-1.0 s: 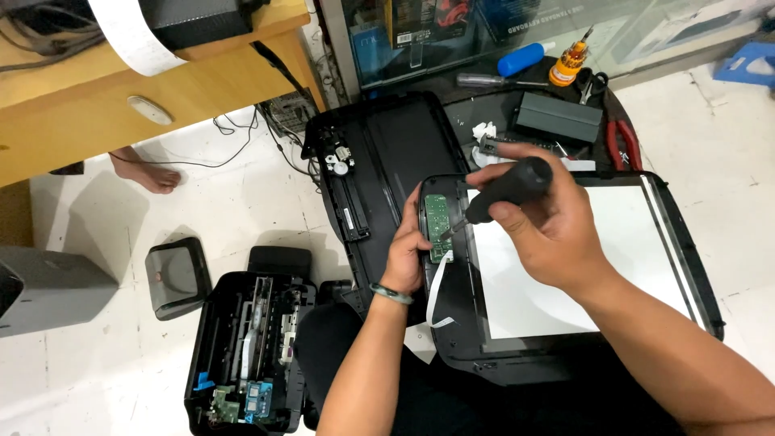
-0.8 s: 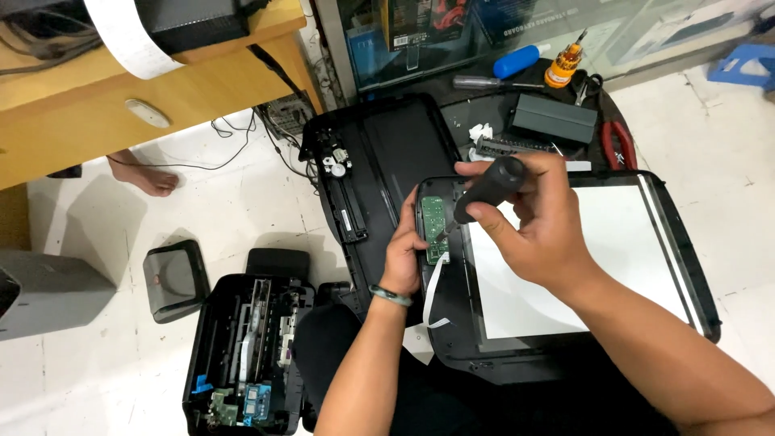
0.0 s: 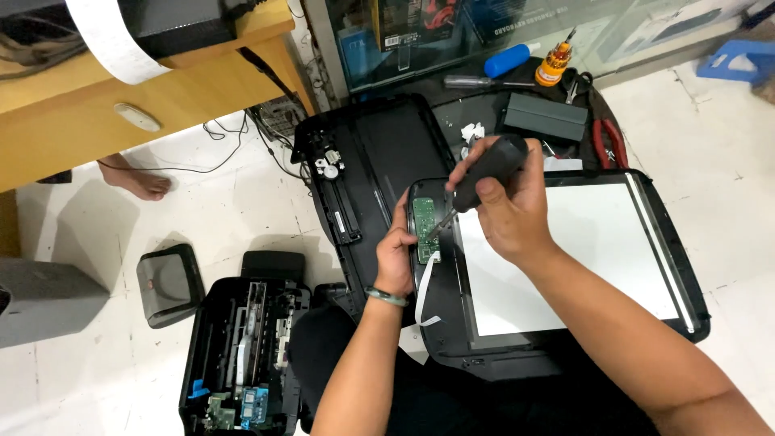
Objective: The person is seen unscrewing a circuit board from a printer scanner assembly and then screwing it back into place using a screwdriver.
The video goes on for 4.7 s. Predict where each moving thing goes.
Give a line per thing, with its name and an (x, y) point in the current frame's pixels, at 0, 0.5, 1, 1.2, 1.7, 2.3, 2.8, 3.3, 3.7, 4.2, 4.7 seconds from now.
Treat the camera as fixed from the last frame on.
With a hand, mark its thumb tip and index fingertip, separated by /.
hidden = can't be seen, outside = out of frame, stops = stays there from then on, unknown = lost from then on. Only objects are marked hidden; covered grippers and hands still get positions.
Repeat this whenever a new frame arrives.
black-handled screwdriver: (480, 182) (471, 189) (458, 177) (463, 175) (459, 174) (466, 173) (485, 177) (491, 181) (479, 174) (483, 173) (464, 176)
right hand: (480, 178)/(492, 147) (494, 184)/(482, 138) (475, 173)/(478, 125) (495, 168)/(488, 129) (478, 168)/(478, 119) (474, 177)/(479, 127) (460, 178)/(494, 137) (457, 189)/(500, 136) (467, 183)/(508, 127) (465, 187)/(504, 125) (457, 192)/(484, 136)

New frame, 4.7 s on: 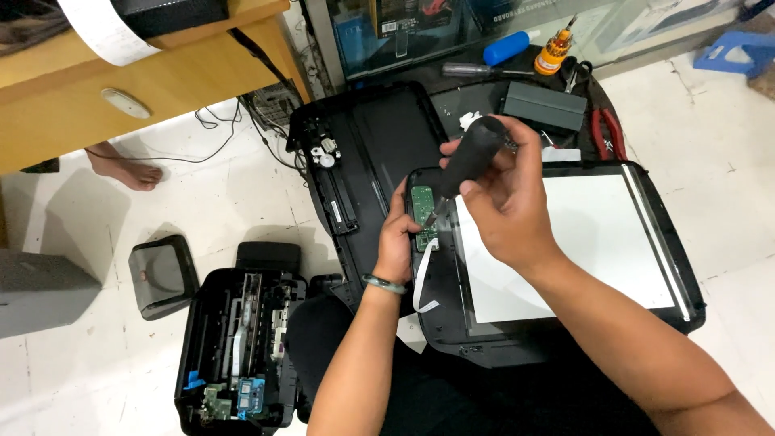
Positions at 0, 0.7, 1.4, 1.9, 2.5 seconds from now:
black-handled screwdriver: (465, 165) (496, 156) (433, 220) (432, 220) (469, 102)
right hand: (458, 181)/(486, 124) (473, 153)/(493, 113) (426, 232)/(445, 231) (423, 229)/(443, 232) (460, 115)/(461, 115)

